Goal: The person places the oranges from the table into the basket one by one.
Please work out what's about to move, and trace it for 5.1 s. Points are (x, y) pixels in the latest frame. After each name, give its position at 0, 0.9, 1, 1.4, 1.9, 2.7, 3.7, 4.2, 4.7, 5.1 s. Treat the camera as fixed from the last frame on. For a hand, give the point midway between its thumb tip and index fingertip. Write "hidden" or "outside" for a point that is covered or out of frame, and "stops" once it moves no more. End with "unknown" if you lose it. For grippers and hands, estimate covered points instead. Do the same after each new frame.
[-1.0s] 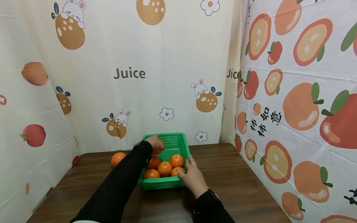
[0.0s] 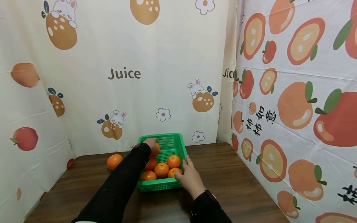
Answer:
orange: (154, 149) (155, 151) (154, 151) (155, 152) (156, 153) (158, 155) (162, 157) stops
left hand: (159, 149) (159, 150) (159, 150) (158, 151) (159, 153) (160, 155) (166, 158) (166, 158) (165, 156) (163, 154)

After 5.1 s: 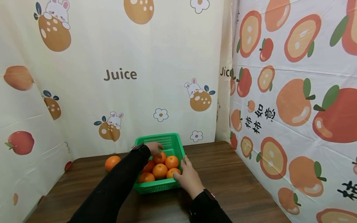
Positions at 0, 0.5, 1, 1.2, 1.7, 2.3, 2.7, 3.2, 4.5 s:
orange: (113, 164) (113, 164) (113, 164) (113, 164) (113, 164) (113, 164) (113, 164) (113, 164) (108, 175)
left hand: (162, 155) (157, 151) (152, 150) (149, 151) (145, 149) (137, 151) (132, 154) (124, 159) (116, 170)

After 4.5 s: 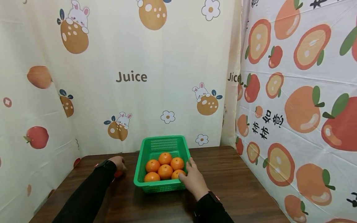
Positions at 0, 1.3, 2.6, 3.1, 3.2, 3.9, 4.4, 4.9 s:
orange: (118, 172) (119, 174) (122, 178) stops
left hand: (123, 168) (124, 168) (129, 176) stops

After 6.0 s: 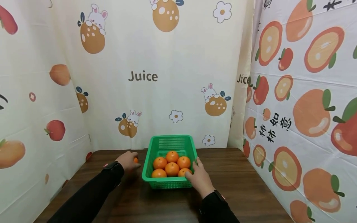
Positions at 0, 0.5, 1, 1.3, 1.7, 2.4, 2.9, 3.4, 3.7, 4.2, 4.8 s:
orange: (132, 163) (134, 161) (134, 157) (136, 153) (141, 150) hidden hidden hidden (162, 145) (166, 145) (169, 146)
left hand: (138, 165) (140, 162) (140, 158) (141, 154) (146, 151) (150, 151) (154, 149) (164, 146) (169, 144) (172, 145) (175, 144)

